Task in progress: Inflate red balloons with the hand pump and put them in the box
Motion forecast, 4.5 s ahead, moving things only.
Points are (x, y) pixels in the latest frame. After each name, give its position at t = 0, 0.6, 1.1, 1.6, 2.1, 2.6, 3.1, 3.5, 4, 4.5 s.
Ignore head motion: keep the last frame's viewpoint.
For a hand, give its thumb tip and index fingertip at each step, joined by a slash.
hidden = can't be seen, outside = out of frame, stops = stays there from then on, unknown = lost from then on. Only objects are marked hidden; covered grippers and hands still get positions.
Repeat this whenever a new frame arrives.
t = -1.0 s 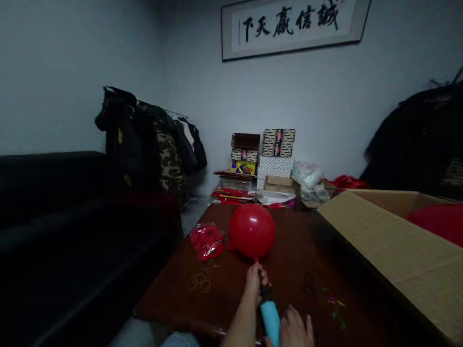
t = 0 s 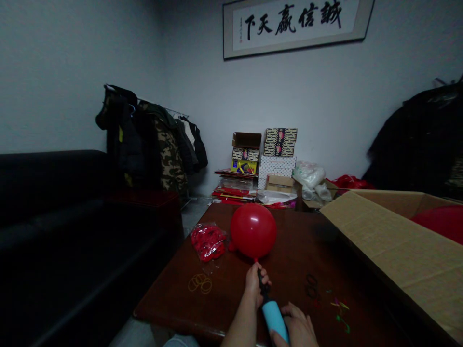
blue and black hand pump: (271, 312) (270, 306) (279, 339) (269, 304) (270, 308) (276, 334) (272, 315) (272, 308) (278, 334) (273, 307)
right hand: (275, 332)/(277, 325) (274, 324)/(280, 315) unknown

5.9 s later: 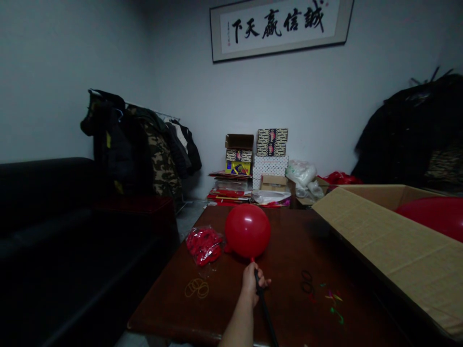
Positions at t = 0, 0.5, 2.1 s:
blue and black hand pump: (273, 335) (264, 301) (268, 308)

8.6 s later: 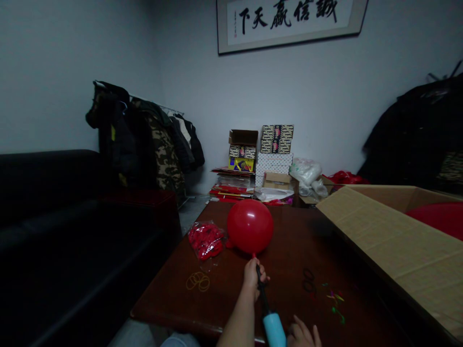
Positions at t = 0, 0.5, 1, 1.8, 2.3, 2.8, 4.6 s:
blue and black hand pump: (271, 320) (274, 334) (270, 312) (270, 310) (275, 337) (269, 310) (269, 311)

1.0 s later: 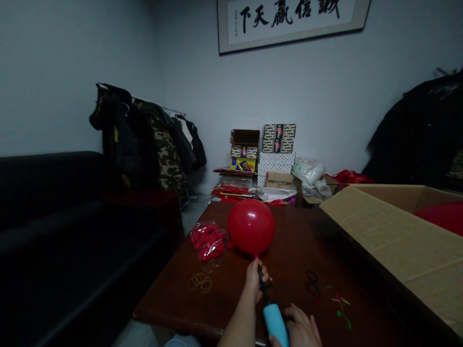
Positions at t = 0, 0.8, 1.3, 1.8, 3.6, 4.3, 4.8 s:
blue and black hand pump: (273, 314) (272, 312) (278, 340) (272, 312) (272, 313) (270, 310) (279, 337)
right hand: (273, 329)/(279, 320) (282, 341)/(285, 323) unknown

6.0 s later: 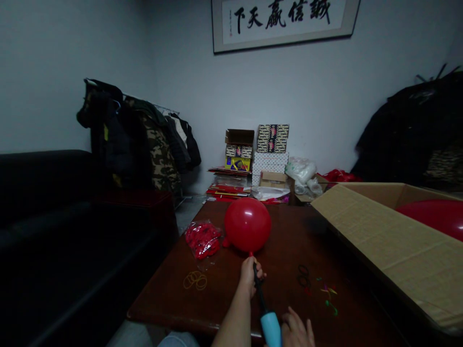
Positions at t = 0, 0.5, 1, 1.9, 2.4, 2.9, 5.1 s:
blue and black hand pump: (269, 319) (273, 334) (268, 313) (271, 325) (271, 330) (269, 315) (264, 305)

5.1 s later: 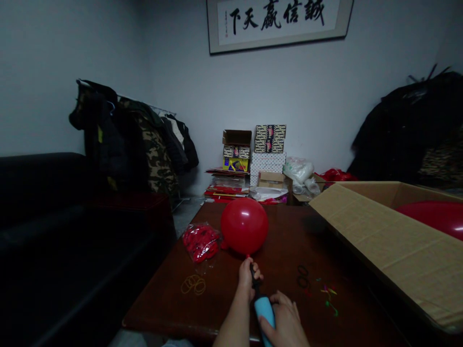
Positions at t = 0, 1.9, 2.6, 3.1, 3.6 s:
blue and black hand pump: (263, 308) (266, 312) (267, 314) (267, 327) (265, 311)
right hand: (265, 318)/(266, 308) (269, 331)/(272, 325) (272, 329)/(275, 326) unknown

